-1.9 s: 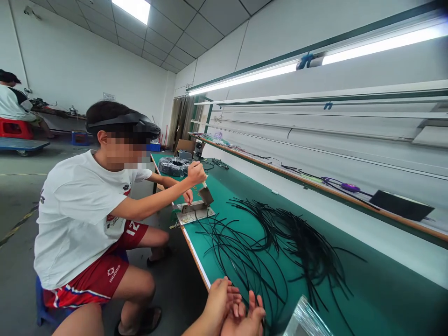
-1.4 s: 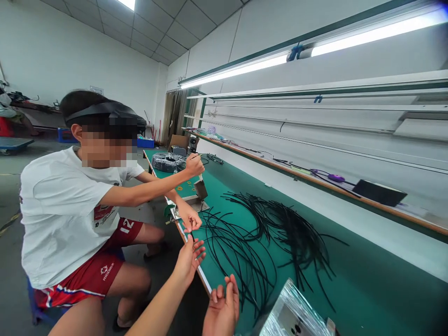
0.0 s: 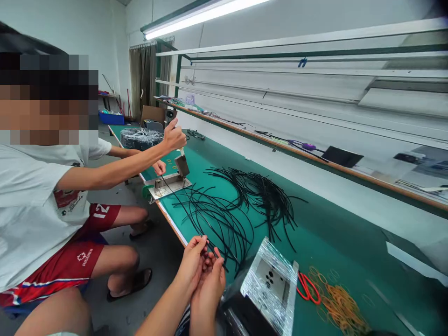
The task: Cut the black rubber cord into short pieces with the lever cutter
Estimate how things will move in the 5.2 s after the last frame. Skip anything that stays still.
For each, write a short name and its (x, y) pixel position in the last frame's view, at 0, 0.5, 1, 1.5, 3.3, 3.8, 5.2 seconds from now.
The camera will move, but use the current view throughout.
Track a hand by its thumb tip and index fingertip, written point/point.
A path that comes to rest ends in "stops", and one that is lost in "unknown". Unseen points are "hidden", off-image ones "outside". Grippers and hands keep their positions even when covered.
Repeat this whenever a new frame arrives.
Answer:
long black rubber cord: (190, 219) (196, 217) (194, 216) (198, 218) (173, 202) (176, 212) (197, 219)
left hand: (207, 235)/(204, 244) (218, 233)/(222, 244) (218, 234)/(221, 244) (220, 233)/(220, 242) (231, 215)/(230, 216) (183, 213)/(187, 213) (225, 246)/(220, 254)
right hand: (221, 256)/(216, 250) (234, 256)/(228, 251) (235, 255)/(232, 252) (236, 255)/(230, 251) (243, 248)/(239, 243) (211, 241)/(208, 238) (232, 255)/(231, 252)

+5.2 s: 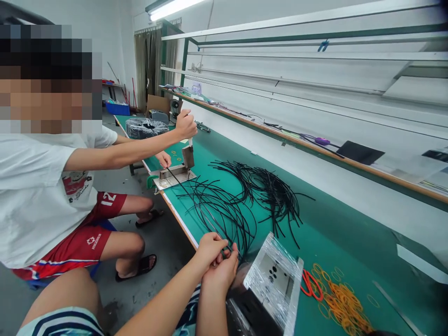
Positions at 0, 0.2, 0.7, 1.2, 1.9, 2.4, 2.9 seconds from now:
long black rubber cord: (200, 211) (200, 209) (198, 210) (204, 214) (172, 175) (175, 207) (194, 207)
left hand: (228, 238)/(222, 245) (222, 230)/(220, 243) (219, 230)/(219, 241) (220, 229)/(219, 242) (198, 222)/(199, 225) (184, 203)/(188, 209) (216, 230)/(217, 227)
right hand: (235, 247)/(234, 244) (237, 246)/(238, 244) (236, 245)/(238, 243) (236, 245)/(238, 244) (242, 239)/(247, 238) (221, 240)/(218, 236) (216, 242)/(212, 241)

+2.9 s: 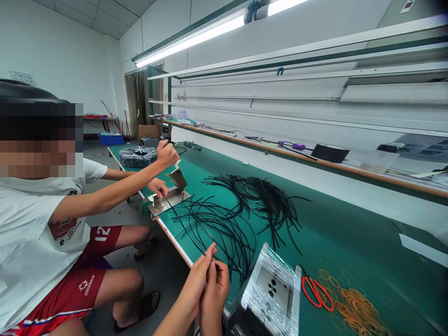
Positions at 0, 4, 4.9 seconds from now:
long black rubber cord: (188, 230) (180, 234) (198, 230)
left hand: (211, 250)/(213, 247) (196, 254)/(198, 261) (221, 249)/(218, 260)
right hand: (214, 263)/(211, 263) (199, 260)/(199, 265) (234, 264)/(226, 260)

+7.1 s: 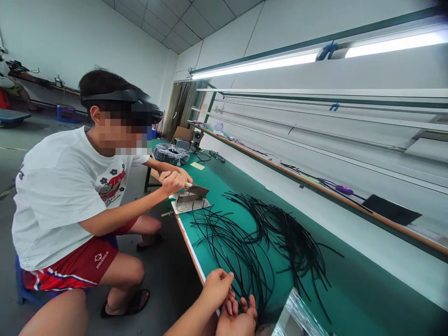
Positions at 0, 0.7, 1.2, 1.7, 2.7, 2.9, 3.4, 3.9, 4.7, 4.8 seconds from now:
long black rubber cord: (213, 243) (198, 226) (197, 256) (201, 249) (214, 244) (216, 247) (211, 238) (213, 243) (189, 219) (190, 230)
left hand: (233, 269)/(229, 280) (196, 257)/(198, 260) (211, 259)/(210, 263) (218, 267)/(213, 268) (240, 273)/(233, 279) (240, 274)/(233, 280) (238, 266)/(232, 279) (238, 270)/(232, 281) (181, 231)/(189, 234) (185, 225)/(190, 231)

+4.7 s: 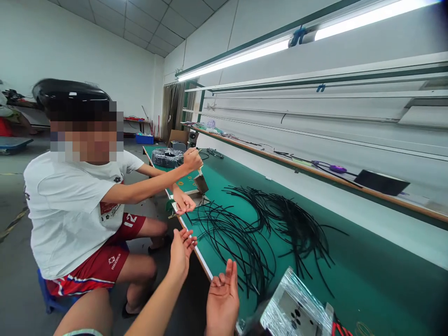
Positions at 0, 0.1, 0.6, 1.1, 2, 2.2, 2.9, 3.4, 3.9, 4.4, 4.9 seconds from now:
long black rubber cord: (188, 217) (190, 226) (203, 236) (204, 231) (210, 237) (208, 232) (211, 243) (190, 200) (199, 234) (205, 238) (203, 232)
left hand: (181, 229)/(189, 231) (184, 222)/(190, 227) (214, 252)/(218, 256) (222, 256)/(224, 262) (231, 259)/(229, 266) (232, 257)/(229, 266) (228, 254)/(228, 266) (223, 252)/(227, 264) (199, 229)/(203, 231) (227, 261)/(228, 266) unknown
right hand: (237, 271)/(235, 262) (236, 273)/(234, 265) (222, 277)/(217, 265) (235, 281)/(231, 270) (259, 286)/(252, 275) (259, 286)/(253, 275) (258, 283)/(252, 274) (262, 273)/(257, 269) (242, 272)/(238, 264) (227, 279)/(221, 269) (219, 259)/(221, 259)

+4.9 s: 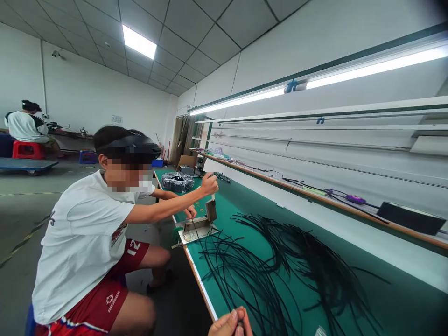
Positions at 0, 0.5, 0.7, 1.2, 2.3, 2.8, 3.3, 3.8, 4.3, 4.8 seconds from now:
long black rubber cord: (212, 271) (214, 277) (208, 270) (218, 271) (226, 282) (190, 221) (190, 221) (205, 281) (214, 275) (216, 273)
right hand: (231, 309)/(233, 309) outside (249, 335)/(238, 325) outside outside outside/(273, 326) (258, 329)/(284, 329) (261, 334)/outside outside outside/(253, 327)

